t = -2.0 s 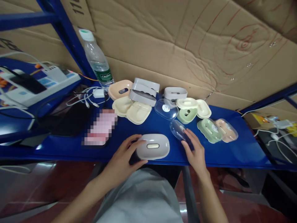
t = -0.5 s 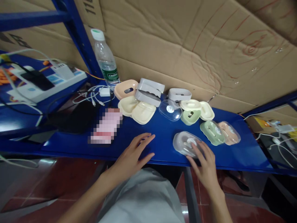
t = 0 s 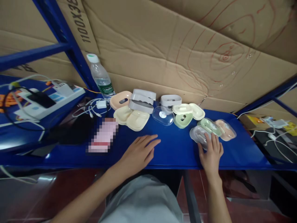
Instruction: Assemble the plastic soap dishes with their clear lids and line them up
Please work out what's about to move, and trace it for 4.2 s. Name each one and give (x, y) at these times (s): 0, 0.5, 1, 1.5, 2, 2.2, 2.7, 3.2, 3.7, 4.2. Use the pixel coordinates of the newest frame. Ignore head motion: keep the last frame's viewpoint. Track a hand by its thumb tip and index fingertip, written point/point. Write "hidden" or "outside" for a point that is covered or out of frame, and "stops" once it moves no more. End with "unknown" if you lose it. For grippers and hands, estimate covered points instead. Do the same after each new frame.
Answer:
cream soap dish tray: (182, 109) (182, 109) (182, 110) (173, 134) (155, 143) (146, 147) (148, 142) (153, 141) (153, 141) (156, 141)
clear plastic lid: (163, 115) (163, 115) (163, 115) (163, 115) (163, 115) (163, 115) (161, 121) (153, 133) (152, 136) (155, 135)
left hand: (151, 149)/(160, 142) (150, 138)/(156, 132) (155, 148)/(162, 145) (149, 143)/(156, 132) (144, 154)/(147, 150) (136, 154)/(140, 151) (140, 150)/(140, 132) (146, 149)/(150, 129) (145, 151)/(148, 132) (149, 149)/(151, 132)
right hand: (200, 144)/(204, 135) (178, 135)/(178, 124) (183, 118)/(180, 110) (176, 139)/(169, 132) (158, 153)/(152, 148) (159, 139)/(157, 128) (163, 131)/(162, 122) (161, 148)/(151, 142) (160, 151)/(148, 147) (164, 147)/(153, 144)

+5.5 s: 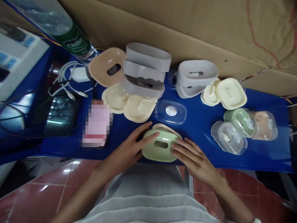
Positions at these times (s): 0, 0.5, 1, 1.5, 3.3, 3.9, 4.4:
clear plastic lid: (171, 112) (171, 112) (171, 112) (170, 120) (258, 156) stops
green soap dish: (161, 145) (168, 139) (159, 138) (163, 137) (255, 157) stops
cream soap dish tray: (140, 107) (140, 107) (140, 107) (140, 107) (142, 121) (146, 130) (153, 137)
gray soap dish: (144, 87) (144, 87) (144, 87) (144, 87) (144, 87) (140, 87) (165, 121)
left hand: (142, 146)/(158, 133) (155, 150)/(165, 132) (150, 149)/(156, 133) (151, 146)/(148, 125) (140, 138)/(139, 133) (135, 145)/(140, 142) (144, 143)/(145, 123)
right hand: (180, 160)/(169, 155) (176, 153)/(172, 147) (169, 155)/(160, 148) (178, 136)/(176, 121) (222, 141)/(243, 127) (152, 94)/(150, 88) (179, 140)/(173, 138)

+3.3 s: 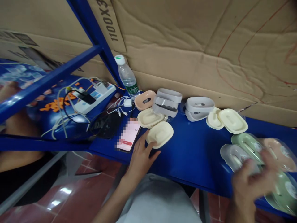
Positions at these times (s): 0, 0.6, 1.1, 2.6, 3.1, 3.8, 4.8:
cream soap dish tray: (160, 134) (162, 142) (167, 148) hidden hidden hidden hidden
gray soap dish: (165, 110) (161, 110) (178, 132) (176, 144) (174, 148) (176, 154) (179, 155)
clear plastic lid: hidden (162, 119) (162, 119) (175, 137) (174, 145) (177, 151) (179, 152)
left hand: (157, 148)/(157, 143) (153, 154)/(156, 151) (159, 154)/(162, 135) (166, 148)/(171, 140) (168, 160)/(171, 157) (170, 163)/(178, 148) (174, 167)/(179, 148)
right hand: (225, 152)/(236, 138) (169, 114)/(168, 111) (189, 150)/(184, 145) (185, 159)/(192, 143) (184, 159)/(183, 145) (184, 166)/(186, 154) (188, 166)/(190, 150)

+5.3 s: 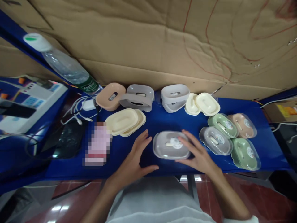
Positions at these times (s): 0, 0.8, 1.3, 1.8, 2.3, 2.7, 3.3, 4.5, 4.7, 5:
gray soap dish: (171, 146) (228, 105) stops
clear plastic lid: (173, 144) (229, 103) stops
cream soap dish tray: (122, 121) (133, 128) (161, 143) (152, 145) hidden hidden hidden hidden hidden hidden
gray soap dish: (136, 103) (136, 103) (136, 103) (139, 105) (158, 145) (159, 139) (160, 140) (165, 141) (160, 141) (159, 140)
clear plastic lid: hidden hidden hidden hidden hidden hidden hidden (178, 128) (160, 139) (160, 138)
gray soap dish: (175, 93) (175, 93) (175, 93) (175, 93) (175, 93) (175, 93) (177, 92) (148, 114) stops
gray soap dish: (174, 105) (174, 105) (174, 105) (174, 105) (174, 105) (174, 105) (176, 105) (176, 116) stops
left hand: (155, 164)/(151, 137) (132, 144)/(141, 141) (157, 158)/(167, 153) (144, 156)/(147, 148) (150, 158)/(154, 145) (141, 144)/(146, 132) (175, 103)/(171, 91) (165, 139)/(172, 128) (153, 153)/(160, 143) (155, 151)/(158, 137)
right hand: (180, 156)/(181, 137) (229, 110)/(234, 99) (176, 131)/(170, 125) (140, 113)/(138, 103) (165, 159)/(155, 153) (167, 151)/(160, 142) (170, 157)/(167, 145) (178, 152)/(192, 138) (171, 153)/(178, 139) (171, 151)/(169, 138)

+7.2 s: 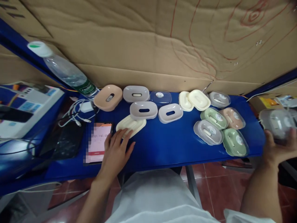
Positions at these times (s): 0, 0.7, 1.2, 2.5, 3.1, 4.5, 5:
gray soap dish: (278, 125) (247, 121) stops
clear plastic lid: (279, 121) (248, 119) stops
gray soap dish: (170, 113) (170, 113) (170, 113) (170, 113) (170, 113) (160, 145) (157, 143)
cream soap dish tray: (131, 126) (150, 138) (149, 140) (151, 146) (138, 132) (154, 115) (154, 115)
cream soap dish tray: (199, 100) (199, 100) (199, 100) (153, 141) (164, 141) hidden hidden
left hand: (133, 142)/(134, 130) (142, 150)/(146, 148) (137, 153)/(141, 149) (143, 158)/(147, 153) (134, 145)/(135, 141) (154, 156)/(155, 146) (151, 156)/(152, 146)

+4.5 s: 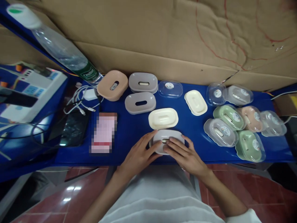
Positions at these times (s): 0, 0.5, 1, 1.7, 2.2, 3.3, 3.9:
gray soap dish: (167, 141) (164, 138) (164, 137) (166, 138) (166, 138) (201, 119) (250, 112)
clear plastic lid: (217, 94) (217, 94) (217, 93) (164, 135) (165, 136) (204, 116) (254, 111)
left hand: (159, 152)/(162, 143) (157, 152)/(158, 143) (155, 151)/(157, 139) (156, 149)/(157, 124) (157, 148)/(159, 125) (157, 145)/(156, 125) (157, 142)/(161, 133)
right hand: (173, 152)/(164, 150) (208, 101)/(210, 90) (211, 96)/(219, 87) (172, 149)/(160, 139) (170, 150)/(161, 140) (202, 132)/(208, 116) (241, 112)/(253, 98)

